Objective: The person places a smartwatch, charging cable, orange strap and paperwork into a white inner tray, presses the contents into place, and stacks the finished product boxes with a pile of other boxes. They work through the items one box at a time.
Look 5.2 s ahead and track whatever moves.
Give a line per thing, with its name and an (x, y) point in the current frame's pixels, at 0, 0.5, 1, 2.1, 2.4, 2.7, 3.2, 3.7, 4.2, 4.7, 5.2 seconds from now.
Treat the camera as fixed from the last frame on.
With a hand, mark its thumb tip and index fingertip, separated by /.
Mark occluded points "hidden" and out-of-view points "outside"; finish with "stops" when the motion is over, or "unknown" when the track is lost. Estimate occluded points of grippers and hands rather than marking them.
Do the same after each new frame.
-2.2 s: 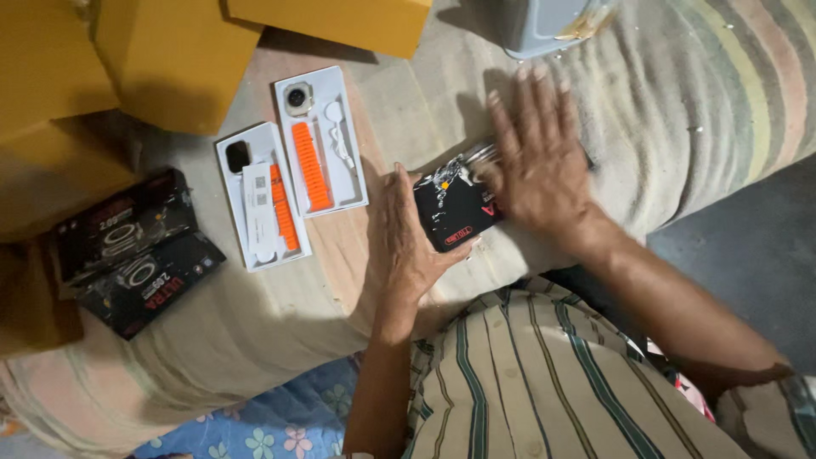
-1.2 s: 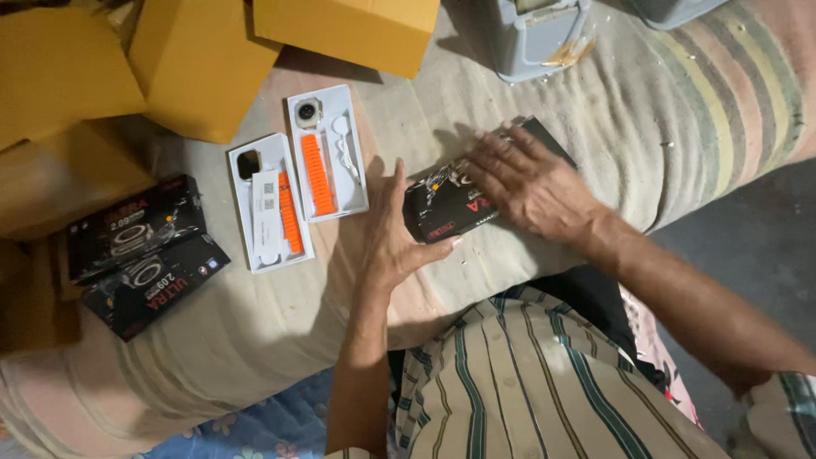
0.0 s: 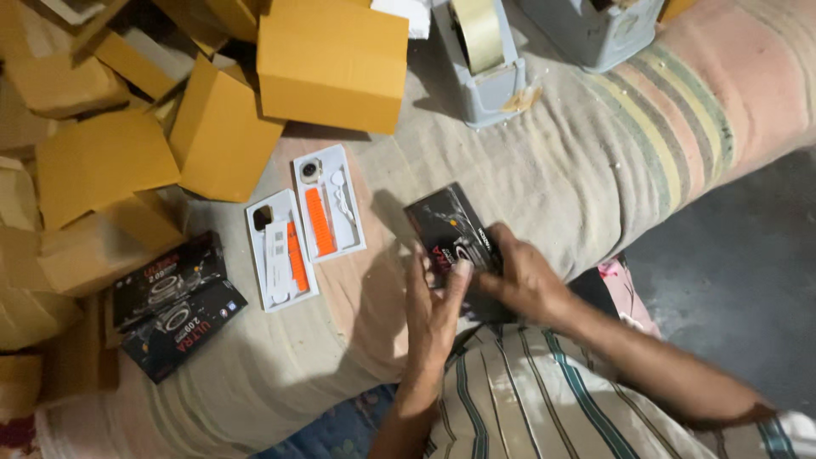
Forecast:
black Ultra smartwatch box: (460, 246) (451, 192) (455, 198) (455, 198) (455, 198) (455, 198) (455, 198) (455, 198) (455, 198) (455, 198) (463, 202)
piece of clear tape: hidden hidden hidden (503, 142) (502, 141) (502, 144) (506, 156) (459, 253) (449, 248) (453, 250) (457, 253)
left hand: (460, 268)/(429, 242) (490, 193)/(441, 114) (473, 36)/(469, 72) (502, 106)/(500, 115) (494, 104)/(498, 122) (499, 106)/(499, 120) (508, 127)/(506, 133) (457, 229)/(458, 216) (456, 227)/(456, 209) (455, 225)/(433, 186) (460, 200)/(412, 180)
right hand: (474, 278)/(479, 244) (545, 150)/(551, 138) (500, 84)/(525, 56) (517, 143)/(523, 138) (516, 146)/(521, 151) (515, 148)/(520, 154) (521, 154)/(524, 156) (474, 272)/(496, 257) (471, 266)/(495, 261) stops

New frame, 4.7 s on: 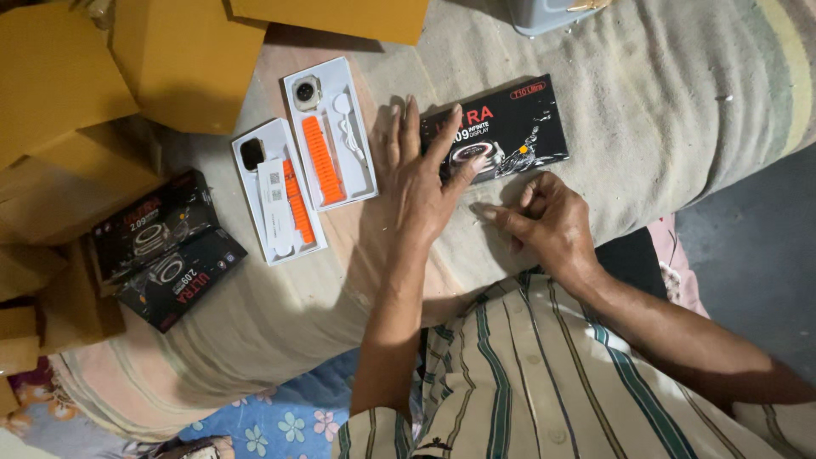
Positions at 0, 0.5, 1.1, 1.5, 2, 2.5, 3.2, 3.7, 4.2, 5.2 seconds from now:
black Ultra smartwatch box: (495, 133) (497, 135) (506, 139) (502, 139) (511, 149) (504, 131) (510, 132) (506, 131) (518, 129) (518, 126)
piece of clear tape: (477, 193) (482, 195) (491, 198) (485, 200) (490, 178) (484, 144) (478, 164) hidden hidden hidden
left hand: (482, 162)/(457, 108) (490, 128)/(428, 96) (507, 197)/(504, 123) (454, 215)/(475, 123) (444, 193)/(445, 172) (483, 142)/(456, 142) (479, 145)/(456, 148) (476, 148)/(451, 144) (468, 165)/(452, 144) (505, 136)/(447, 148)
right hand: (500, 213)/(526, 208) (494, 212)/(527, 205) (508, 214)/(528, 202) (509, 212)/(534, 200) (508, 176)/(545, 160) (496, 148)/(531, 135) (476, 184)/(473, 182) (537, 151)/(542, 142) (529, 99)/(555, 61) (528, 102)/(550, 75)

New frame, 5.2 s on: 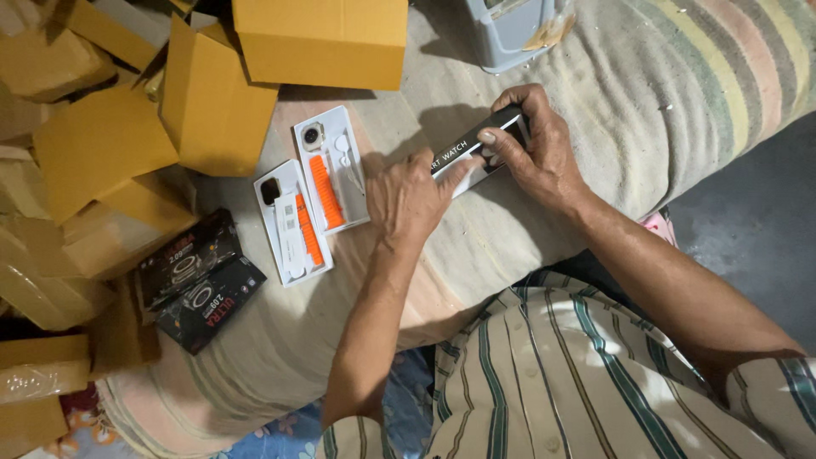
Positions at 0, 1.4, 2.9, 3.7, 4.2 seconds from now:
black Ultra smartwatch box: (469, 153) (458, 177) (465, 182) (479, 178) (470, 178)
left hand: (473, 164)/(426, 178) (445, 200)/(431, 188) (429, 190)/(417, 171) (400, 246)/(383, 218) (430, 226)/(395, 200)
right hand: (483, 134)/(501, 111) (462, 187)/(478, 151) (483, 173)/(480, 151) (412, 216)/(398, 158) (498, 158)/(521, 98)

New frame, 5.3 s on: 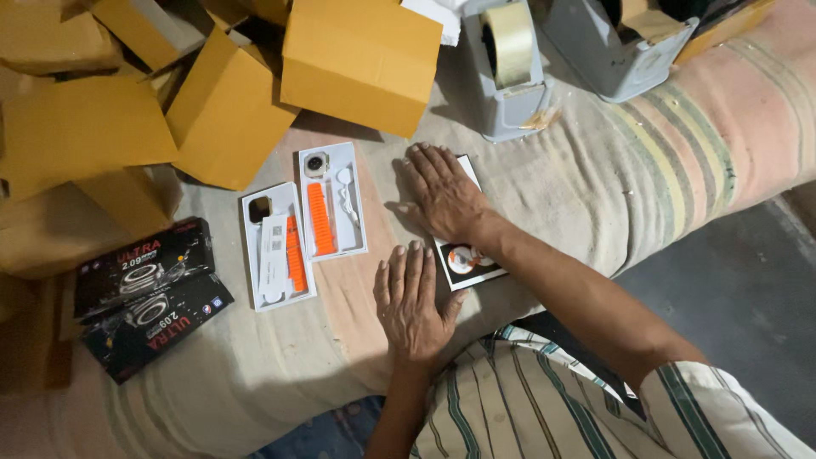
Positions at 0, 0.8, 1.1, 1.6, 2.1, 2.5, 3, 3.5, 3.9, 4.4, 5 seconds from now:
black Ultra smartwatch box: (459, 223) (456, 221) (464, 223) (459, 220) (450, 189) (472, 170) (434, 223) (459, 212) outside hidden hidden
left hand: (465, 289)/(427, 249) (467, 291)/(426, 252) (468, 288)/(426, 251) (442, 303)/(432, 259) (426, 276)/(419, 254) (452, 239)/(458, 221) (388, 268)/(385, 264) (401, 267)/(398, 265) (404, 261)/(397, 257) (404, 263)/(399, 259) (372, 259)/(360, 243)
right hand: (400, 207)/(401, 157) (398, 214)/(401, 166) (440, 217)/(457, 164) (480, 295)/(479, 240) (494, 250)/(509, 214) (470, 201)/(490, 165) (416, 293)/(440, 208) (482, 264)/(490, 181) outside unknown

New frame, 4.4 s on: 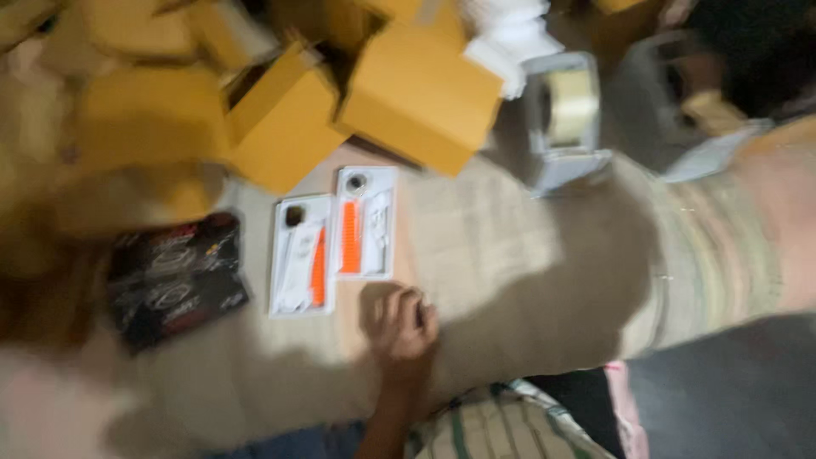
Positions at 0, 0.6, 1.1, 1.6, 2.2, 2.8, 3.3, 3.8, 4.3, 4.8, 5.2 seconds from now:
white inner tray: (365, 222) (365, 222) (439, 243) (477, 227) (450, 241) (426, 267) (430, 266) (430, 266) (431, 266) (432, 265) (436, 252)
silver smartwatch body: (356, 184) (356, 184) (420, 206) (447, 199) (484, 190) (484, 190) (484, 190) (484, 190) (484, 190) (490, 187) (495, 239)
orange watch strap: (349, 237) (349, 237) (426, 262) (456, 255) (501, 244) (490, 234) (503, 256) stops
white charging cable: (379, 219) (379, 219) (446, 233) (454, 229) (466, 224) stops
white paper leaflet: hidden hidden hidden hidden (465, 245) (465, 245) (429, 259) (532, 236) stops
left hand: (424, 303)/(420, 298) (393, 293)/(385, 275) (464, 302)/(468, 290) (455, 325)/(432, 292) (448, 289)/(445, 285) (425, 294)/(397, 285) (431, 275)/(422, 276) (500, 275)/(483, 260) (452, 323)/(407, 270) (460, 323)/(413, 273) (460, 322)/(416, 276)

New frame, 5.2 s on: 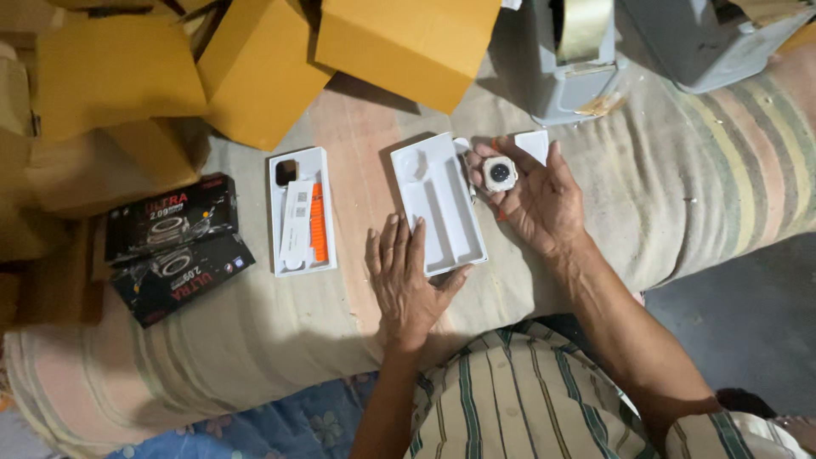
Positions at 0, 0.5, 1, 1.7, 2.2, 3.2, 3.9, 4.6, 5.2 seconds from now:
silver smartwatch body: (500, 173) (504, 171) (472, 172) (472, 183) (443, 201) (516, 190) (493, 211) (486, 218) (504, 219)
left hand: (469, 266)/(418, 222) (443, 265)/(400, 225) (413, 174)/(468, 150) (395, 175)/(468, 158) (387, 172)/(471, 154) (457, 198)/(504, 137) (410, 195)/(488, 178) (456, 203)/(474, 176) (474, 222)/(474, 210)
right hand: (561, 138)/(494, 140) (602, 149)/(510, 135) (591, 154)/(506, 124) (634, 156)/(542, 136) (627, 154)/(536, 136) (569, 166)/(493, 172) (514, 232)/(500, 205) (490, 231)/(484, 233) (511, 229)/(509, 214)

